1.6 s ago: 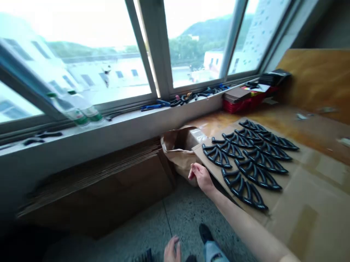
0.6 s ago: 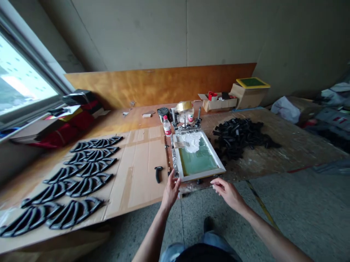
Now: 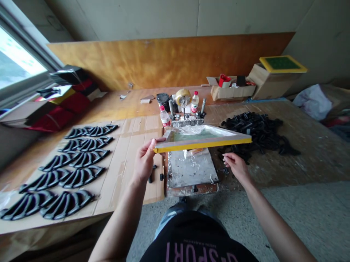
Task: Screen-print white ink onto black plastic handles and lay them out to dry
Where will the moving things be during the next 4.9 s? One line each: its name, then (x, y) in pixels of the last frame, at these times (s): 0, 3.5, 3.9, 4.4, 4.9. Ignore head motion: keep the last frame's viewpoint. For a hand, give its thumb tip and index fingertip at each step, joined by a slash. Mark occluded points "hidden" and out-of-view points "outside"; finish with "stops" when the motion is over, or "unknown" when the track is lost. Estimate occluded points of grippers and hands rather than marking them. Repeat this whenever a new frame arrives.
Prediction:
screen-printing frame with yellow edge: (201, 138) (200, 119) stops
white tissue: hidden (229, 108) (221, 146) (201, 153) (192, 148)
left hand: (154, 138)/(164, 138) (192, 145)/(189, 149) (220, 155)/(207, 140) (192, 150)/(194, 145) (183, 147)/(181, 150)
right hand: (225, 157)/(223, 156) (234, 105)/(234, 101) (228, 139)/(227, 135) (206, 153)/(204, 143) (200, 147)/(201, 149)

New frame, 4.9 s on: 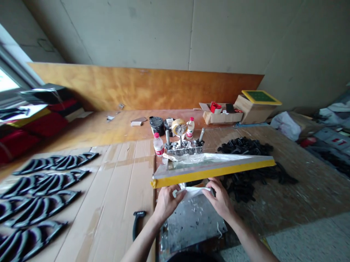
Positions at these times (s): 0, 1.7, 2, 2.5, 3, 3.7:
white tissue: (195, 191) (202, 198) (198, 204) (199, 205) (200, 204) (185, 186)
clear plastic bottle with red cap: (158, 146) (139, 185) (172, 214) (177, 207) (175, 212) (154, 209)
left hand: (184, 190)/(181, 194) (146, 193)/(142, 183) (169, 225)/(170, 206) (176, 214)/(175, 201) (174, 223)/(173, 209) (162, 211)/(157, 196)
right hand: (204, 189)/(206, 191) (206, 190)/(204, 193) (202, 196)/(199, 200) (205, 198)/(202, 202) (206, 198)/(202, 199) (188, 184)/(182, 179)

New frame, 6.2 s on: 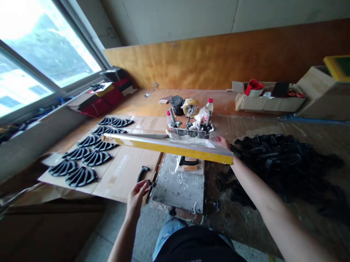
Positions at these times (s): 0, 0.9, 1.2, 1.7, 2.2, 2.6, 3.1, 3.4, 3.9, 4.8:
screen-printing frame with yellow edge: (172, 145) (172, 145) (172, 145) (170, 143) (172, 178) (175, 179) (176, 177) (176, 175) stops
small ink squeegee: hidden hidden hidden hidden (173, 142) (173, 142) (181, 146) (187, 149) (190, 150) (180, 160)
black plastic handle: (189, 162) (223, 179) hidden hidden hidden hidden hidden hidden hidden hidden
black plastic handle: hidden hidden (219, 171) (181, 162) hidden hidden hidden hidden hidden hidden
left hand: (148, 183)/(148, 181) (157, 171)/(157, 169) (158, 168)/(159, 166) (142, 130)/(149, 132) (154, 163)/(159, 159) (160, 167)/(162, 162) stops
right hand: (213, 139)/(213, 137) (232, 178)/(224, 173) (221, 173)/(218, 170) (185, 164)/(183, 164) (203, 146)/(203, 138) (164, 139)/(162, 140) unknown

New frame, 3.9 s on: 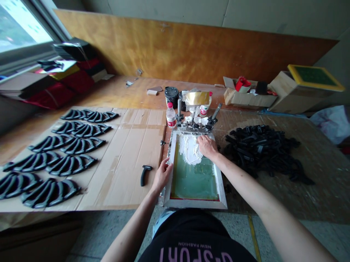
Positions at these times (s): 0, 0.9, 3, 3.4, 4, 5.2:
screen-printing frame with yellow edge: (195, 169) (196, 169) (205, 166) (195, 169) (196, 169) (217, 137)
small ink squeegee: (199, 143) (196, 154) (203, 127) (200, 139) (195, 158) (204, 124)
left hand: (172, 164)/(170, 159) (172, 164)/(170, 158) (165, 149)/(171, 148) (172, 166)/(169, 159) (172, 165)/(169, 159) (144, 169)/(146, 176)
right hand: (200, 143)/(198, 143) (195, 154)/(194, 151) unknown

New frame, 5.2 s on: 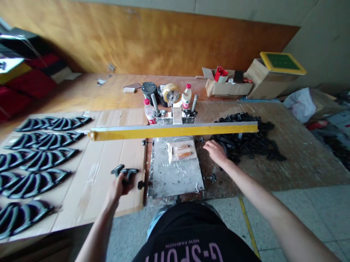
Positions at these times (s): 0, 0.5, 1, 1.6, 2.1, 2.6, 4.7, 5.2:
screen-printing frame with yellow edge: (175, 131) (175, 131) (178, 163) (177, 163) (178, 164) (190, 123) (195, 130) (179, 164)
small ink squeegee: (177, 115) (177, 115) (177, 115) (169, 155) (167, 147) (169, 118) (169, 118) (172, 131)
black plastic handle: (117, 173) (96, 191) stops
black plastic handle: hidden (189, 148) hidden hidden hidden (104, 187) stops
left hand: (125, 173)/(129, 179) (123, 151)/(127, 157) (139, 153)/(149, 151) (154, 166)/(153, 161) (152, 166)/(150, 159) (126, 131)/(143, 129) (128, 134)/(143, 135) (154, 168)/(151, 162)
right hand: (206, 151)/(202, 151) (193, 152)/(190, 148) (202, 137)/(199, 136) (180, 152)/(179, 155) (175, 145)/(173, 142) (195, 139)/(194, 135) (184, 152)/(180, 149) (179, 134)/(177, 127)

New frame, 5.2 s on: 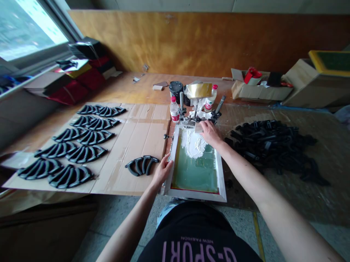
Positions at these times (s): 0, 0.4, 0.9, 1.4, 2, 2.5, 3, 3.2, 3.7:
screen-printing frame with yellow edge: (195, 162) (196, 161) (197, 162) (216, 130) (208, 129) (214, 128) (198, 162) stops
small ink squeegee: (199, 128) (196, 150) (198, 130) (202, 114) (202, 114) (202, 114) (202, 114) (202, 114) (198, 149)
black plastic handle: hidden hidden hidden (200, 149) (163, 160) (125, 171) stops
black plastic handle: hidden hidden hidden hidden (240, 144) (196, 149) hidden hidden hidden
left hand: (173, 161)/(171, 154) (173, 161)/(171, 156) (171, 158)/(169, 151) (165, 128)/(174, 128) unknown
right hand: (200, 133)/(199, 126) (201, 151)/(199, 154) (199, 134)/(196, 125) (206, 150)/(204, 144) (241, 148)/(236, 147) (200, 152)/(196, 150) (221, 143)/(219, 139) (209, 130)/(210, 120) (200, 151)/(199, 153)

